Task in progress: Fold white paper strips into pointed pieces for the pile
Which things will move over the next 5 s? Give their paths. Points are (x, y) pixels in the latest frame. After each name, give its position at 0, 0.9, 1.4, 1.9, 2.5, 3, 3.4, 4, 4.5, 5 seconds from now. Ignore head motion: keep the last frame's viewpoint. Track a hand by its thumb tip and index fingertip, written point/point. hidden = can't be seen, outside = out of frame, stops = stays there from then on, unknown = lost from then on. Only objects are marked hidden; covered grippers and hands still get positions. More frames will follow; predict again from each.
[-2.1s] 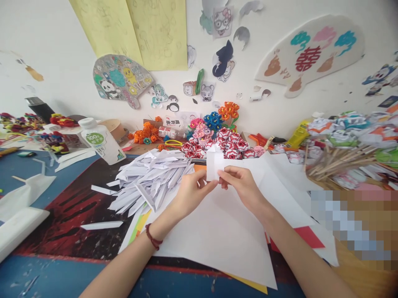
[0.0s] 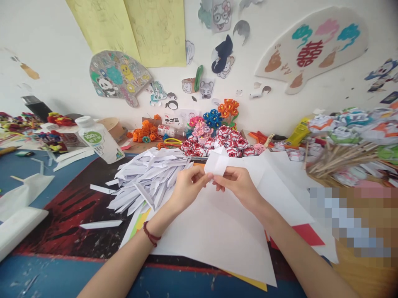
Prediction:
folded white paper piece: (216, 163) (217, 164) (218, 165) (221, 162) (221, 164) (211, 191) (214, 188) (214, 191) (210, 186) (212, 188)
left hand: (214, 173)/(206, 184) (209, 173)/(207, 185) (210, 172)/(209, 184) (215, 176)/(211, 186) (206, 171)/(206, 177) (202, 173)/(201, 179) (208, 177)/(208, 169) (206, 183)/(217, 176) (205, 172)/(207, 171) (209, 174)/(210, 178)
right hand: (215, 176)/(212, 178) (216, 175)/(214, 179) (216, 176)/(216, 180) (217, 173)/(217, 175) (225, 164)/(221, 159) (213, 184)/(213, 188) (218, 173)/(216, 177) (218, 174)/(214, 179) (215, 182)/(211, 178) (215, 177)/(216, 176)

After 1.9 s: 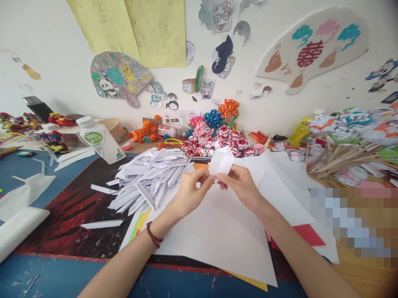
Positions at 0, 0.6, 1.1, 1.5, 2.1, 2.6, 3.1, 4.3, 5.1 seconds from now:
folded white paper piece: (221, 162) (221, 165) (212, 191) (214, 188) (215, 192) (210, 186) (213, 188) (207, 166) (208, 172)
left hand: (215, 176)/(211, 186) (206, 171)/(207, 177) (203, 173)/(202, 180) (208, 177)/(209, 169) (207, 183)/(217, 176) (205, 172)/(208, 171) (209, 175)/(210, 179) (210, 175)/(206, 177) (210, 179)/(207, 183)
right hand: (218, 174)/(217, 176) (225, 164)/(222, 159) (214, 185)/(213, 188) (218, 173)/(216, 177) (218, 174)/(215, 179) (215, 182)/(212, 178) (216, 177)/(216, 176) (219, 174)/(217, 173) (217, 174)/(212, 181)

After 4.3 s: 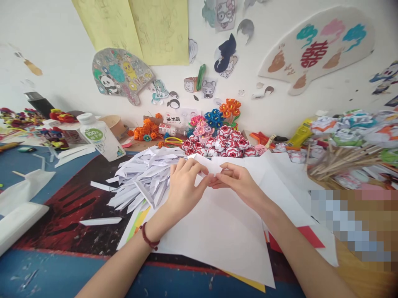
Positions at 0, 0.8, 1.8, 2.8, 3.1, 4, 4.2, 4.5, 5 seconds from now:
right hand: (220, 173)/(217, 173) (217, 174)/(212, 181) (217, 174)/(211, 179) (215, 181)/(210, 172) (219, 175)/(216, 165) (216, 178)/(212, 180) (216, 175)/(215, 180) stops

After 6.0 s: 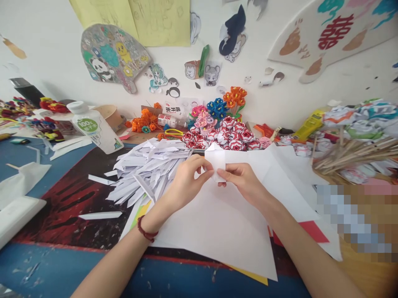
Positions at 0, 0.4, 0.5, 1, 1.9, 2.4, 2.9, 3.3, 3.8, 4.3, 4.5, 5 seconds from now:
folded white paper piece: (215, 161) (215, 161) (214, 161) (216, 162) (222, 156) (223, 156) (223, 156) (225, 158) (228, 157) stops
left hand: (211, 171)/(213, 173) (212, 171)/(213, 173) (212, 171)/(212, 174) (212, 174)/(212, 176) (216, 168)/(217, 177) (218, 170)/(215, 177) (218, 170)/(215, 177) (217, 168)/(216, 176) (223, 173)/(219, 181) stops
right hand: (219, 172)/(217, 179) (219, 172)/(216, 178) (218, 172)/(216, 178) (217, 175)/(214, 178) (223, 168)/(221, 173) (222, 169)/(222, 175) (222, 171)/(220, 173) (223, 171)/(220, 171) (223, 170)/(222, 171) (224, 169)/(223, 170) (227, 166)/(227, 168) (225, 167)/(224, 168)

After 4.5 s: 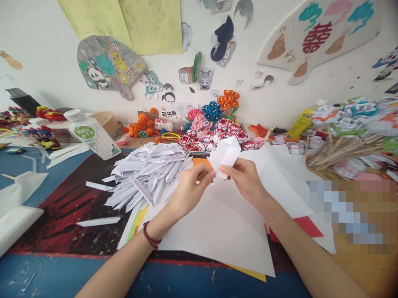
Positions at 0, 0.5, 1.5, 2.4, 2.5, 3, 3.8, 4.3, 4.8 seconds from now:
folded white paper piece: (225, 156) (223, 156) (218, 160) (215, 186) (215, 186) (212, 190) (215, 186) (214, 189) (213, 191)
left hand: (215, 173)/(215, 179) (216, 173)/(214, 179) (208, 169)/(207, 178) (207, 174)/(206, 179) (209, 173)/(207, 177) (206, 173)/(204, 175) (208, 169)/(212, 168) (210, 170)/(208, 173) (210, 169)/(209, 173)
right hand: (221, 167)/(221, 169) (219, 167)/(218, 169) (214, 171)/(212, 171) (212, 177)/(212, 179) (213, 174)/(215, 179) (210, 174)/(213, 180) (216, 169)/(211, 170) (213, 173)/(210, 175) (213, 173)/(209, 175)

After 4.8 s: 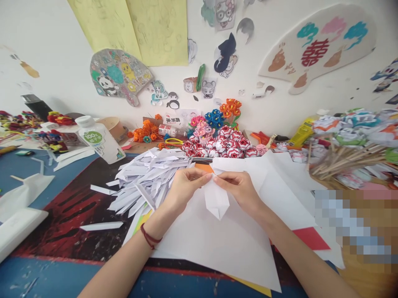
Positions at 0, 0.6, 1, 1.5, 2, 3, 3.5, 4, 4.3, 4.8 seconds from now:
left hand: (214, 175)/(212, 179) (214, 176)/(210, 178) (214, 177)/(211, 180) (213, 176)/(211, 180) (210, 175)/(209, 180) (210, 177)/(211, 181) (209, 178)/(210, 181) stops

